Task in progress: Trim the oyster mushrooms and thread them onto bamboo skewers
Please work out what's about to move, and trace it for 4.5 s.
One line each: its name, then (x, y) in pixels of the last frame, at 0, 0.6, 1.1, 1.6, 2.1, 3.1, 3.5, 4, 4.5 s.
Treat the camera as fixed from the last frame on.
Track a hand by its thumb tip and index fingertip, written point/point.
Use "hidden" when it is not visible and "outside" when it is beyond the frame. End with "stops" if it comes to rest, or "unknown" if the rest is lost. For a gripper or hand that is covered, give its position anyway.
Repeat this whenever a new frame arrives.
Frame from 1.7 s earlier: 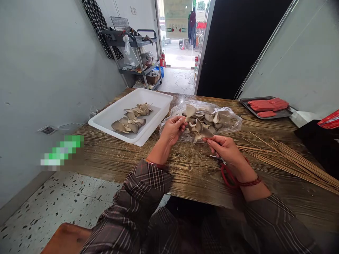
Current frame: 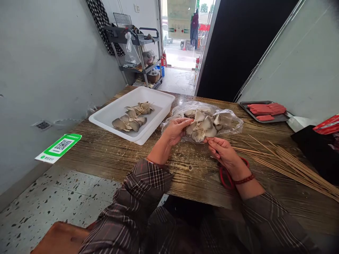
bamboo skewer loaded with oyster mushrooms: (201, 128) (200, 129) (199, 128) (200, 126) (222, 116) (215, 120) (204, 125) (198, 127) (200, 126)
left hand: (194, 121)/(193, 121) (197, 120)/(196, 123) (196, 120)/(194, 123) (190, 115)/(192, 118) (190, 125)/(192, 124) (192, 134)/(193, 133) (186, 121)/(185, 117) (187, 117)/(183, 117) (188, 117)/(183, 118)
right hand: (207, 141)/(204, 144) (205, 142)/(201, 144) (203, 142)/(199, 141) (207, 140)/(201, 138) (224, 131)/(219, 127) (220, 133)/(214, 130) (213, 138)/(207, 136) (210, 142)/(205, 139) (210, 142)/(204, 139)

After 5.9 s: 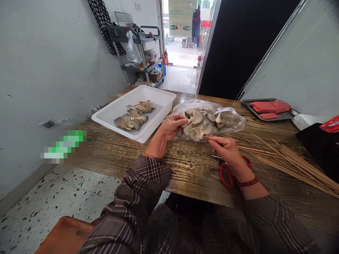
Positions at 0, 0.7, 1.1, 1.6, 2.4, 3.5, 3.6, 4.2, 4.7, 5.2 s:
bamboo skewer loaded with oyster mushrooms: (198, 126) (198, 126) (198, 127) (200, 129) (216, 117) (209, 121) (202, 123) (199, 125) stops
oyster mushroom piece: (190, 116) (193, 115) (196, 116) (199, 120) (223, 107) (213, 111) (205, 114) hidden hidden hidden
oyster mushroom piece: hidden hidden hidden hidden (185, 122) (188, 114) (185, 113) (189, 114) stops
left hand: (190, 121)/(186, 121) (190, 115)/(193, 118) (194, 121)/(192, 120) (197, 123)/(193, 123) (187, 116)/(186, 118) (187, 116)/(185, 115) (184, 114)/(183, 112) (189, 115)/(187, 114) (188, 116)/(187, 115) (190, 118)/(189, 118)
right hand: (208, 142)/(203, 139) (207, 141)/(203, 138) (206, 142)/(202, 139) (206, 141)/(202, 140) (223, 132)/(218, 128) (216, 135)/(211, 132) (212, 139)/(207, 137) (209, 140)/(205, 137) stops

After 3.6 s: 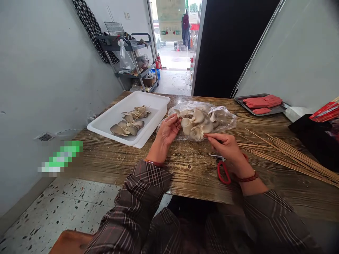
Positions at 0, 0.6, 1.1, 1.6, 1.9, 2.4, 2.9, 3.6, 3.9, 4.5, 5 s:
oyster mushroom piece: (179, 115) (183, 116) (184, 117) (184, 117) (184, 117) (184, 117) stops
left hand: (178, 117)/(177, 115) (183, 117)/(181, 117) (182, 118)/(181, 117) (184, 120)/(183, 120) (185, 120)/(182, 122) (186, 119)/(185, 120) (187, 119)/(186, 118) stops
right hand: (207, 139)/(202, 137) (205, 140)/(200, 138) (205, 140)/(201, 137) (205, 141)/(201, 138) (206, 141)/(202, 139) (205, 140)/(201, 139) (202, 141)/(198, 139) (203, 139)/(198, 140) (202, 138)/(197, 139) (201, 136)/(196, 139) (200, 135)/(195, 137)

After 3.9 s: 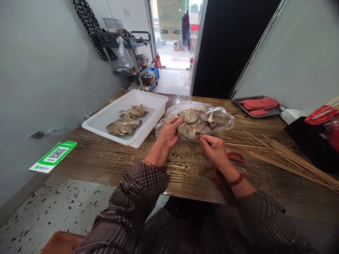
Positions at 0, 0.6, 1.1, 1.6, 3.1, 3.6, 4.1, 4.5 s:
bamboo skewer loaded with oyster mushrooms: (191, 125) (190, 124) (190, 124) (191, 124) (127, 133) (134, 135) (128, 132) (128, 132)
right hand: (200, 139)/(195, 140) (198, 136)/(194, 139) (198, 136)/(193, 138) (197, 141)/(192, 138) (143, 123)/(141, 126) (149, 126)/(144, 130) (145, 115)/(138, 119) (208, 113)/(204, 112)

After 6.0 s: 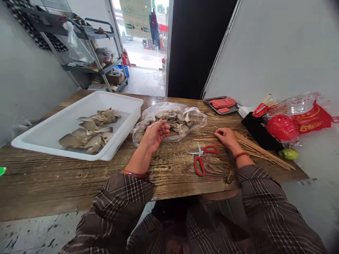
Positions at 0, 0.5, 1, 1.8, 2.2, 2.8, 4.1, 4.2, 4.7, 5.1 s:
thin bamboo skewer: (210, 132) (194, 115) (170, 108) (172, 116) (175, 121) (182, 113) (189, 117) stops
clear plastic bag of oyster mushrooms: (171, 121) (173, 123) (169, 121) (171, 132) (173, 132) (172, 129) (174, 127) stops
round-capped oyster mushroom piece: hidden hidden hidden hidden hidden hidden hidden hidden (172, 139) (176, 129)
left hand: (163, 120)/(167, 122) (160, 120)/(158, 115) (156, 126)/(152, 114) (158, 125)/(160, 126) (165, 124)/(164, 116) (158, 124)/(159, 119) (166, 141)/(171, 141) (166, 140)/(171, 140) (166, 143)/(172, 142) (175, 127)/(171, 125)
right hand: (216, 134)/(216, 135) (203, 118)/(203, 117) (175, 108)/(173, 111) (180, 118)/(179, 113) (185, 129)/(181, 121) (189, 118)/(184, 113) (197, 124)/(187, 117) (197, 124)/(187, 117) (196, 124)/(187, 118) (198, 124)/(190, 117)

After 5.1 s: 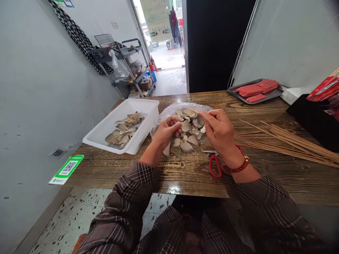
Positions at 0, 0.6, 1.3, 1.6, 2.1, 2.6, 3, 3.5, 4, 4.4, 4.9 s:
thin bamboo skewer: (195, 113) (182, 130) (180, 129) (182, 127) (182, 127) (182, 127) (183, 127) (182, 128) (186, 130) stops
round-capped oyster mushroom piece: (185, 126) (177, 126) (175, 116) (177, 117) (177, 116) (178, 116) (180, 119) (181, 118) (190, 124) stops
left hand: (183, 124)/(181, 122) (175, 120)/(174, 123) (176, 122)/(174, 122) (177, 122)/(176, 122) (177, 121)/(176, 123) (177, 121)/(176, 123) (179, 122)/(176, 123) (180, 124)/(177, 125) (187, 129)/(184, 130) (187, 126)/(186, 130) (189, 127)/(189, 131)
right hand: (206, 120)/(196, 113) (189, 136)/(183, 132) (188, 138)/(181, 130) (190, 137)/(183, 130) (190, 137)/(183, 129) (190, 137)/(182, 129) (190, 136)/(182, 129) (190, 136)/(182, 130) (190, 134)/(187, 135) (189, 134)/(187, 135) (190, 132)/(190, 137)

